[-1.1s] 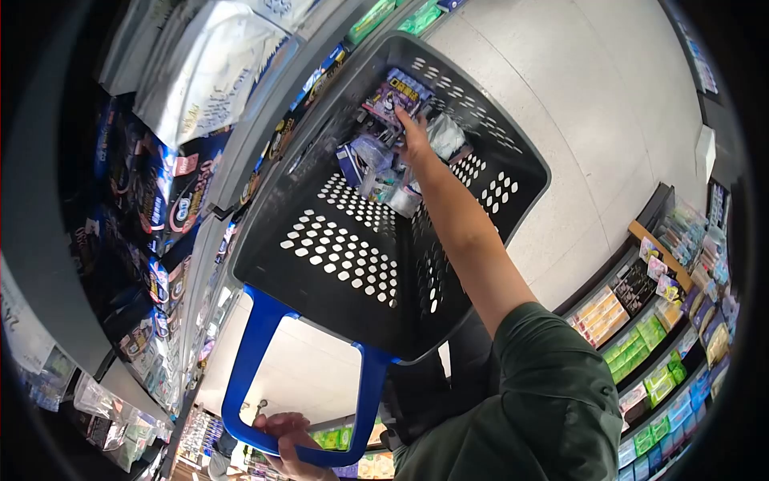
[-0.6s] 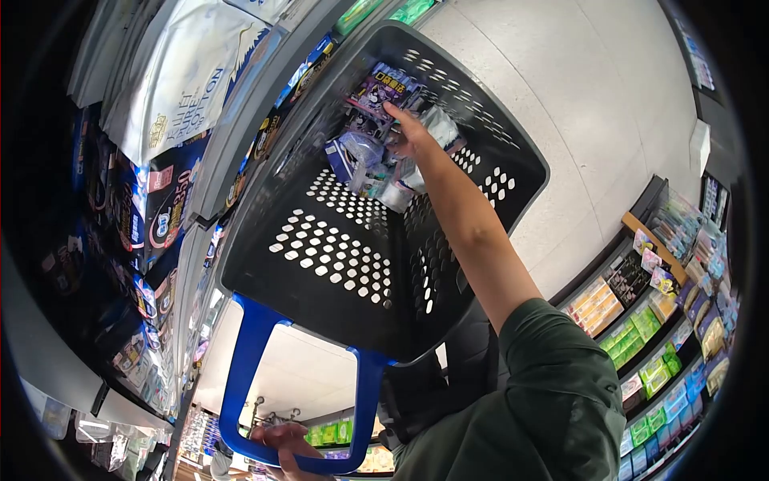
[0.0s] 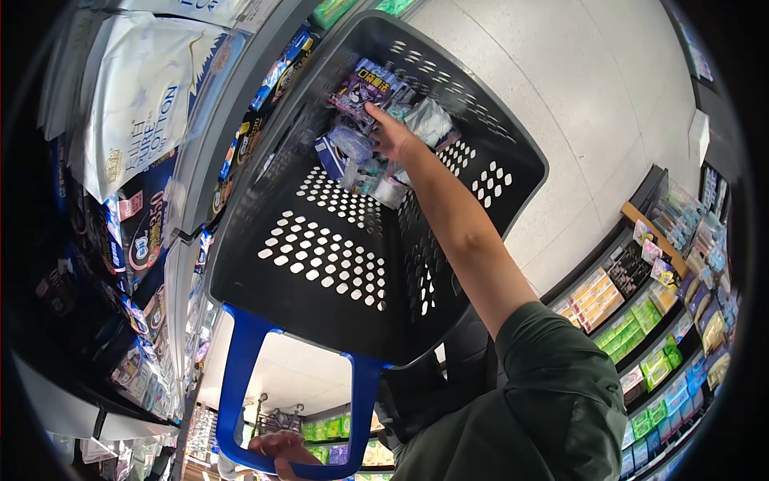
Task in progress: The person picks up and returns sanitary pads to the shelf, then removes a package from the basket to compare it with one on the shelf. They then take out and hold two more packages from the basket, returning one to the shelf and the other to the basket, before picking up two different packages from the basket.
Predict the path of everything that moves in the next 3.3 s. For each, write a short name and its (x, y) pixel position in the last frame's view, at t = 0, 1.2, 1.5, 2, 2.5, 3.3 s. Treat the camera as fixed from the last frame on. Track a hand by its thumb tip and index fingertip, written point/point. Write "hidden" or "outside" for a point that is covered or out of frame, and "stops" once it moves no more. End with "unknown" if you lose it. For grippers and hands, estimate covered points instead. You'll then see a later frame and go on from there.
purple cartoon sanitary pad pack with yellow lettering: (365, 90) (527, 456) outside outside outside outside
purple cartoon sanitary pad pack with yellow lettering: hidden (411, 479) outside outside outside outside
left hand: (282, 459)/(254, 437) (277, 460)/(225, 475) outside/(336, 478) outside outside outside
right hand: (365, 108)/(365, 112) outside/(488, 429) outside outside outside outside

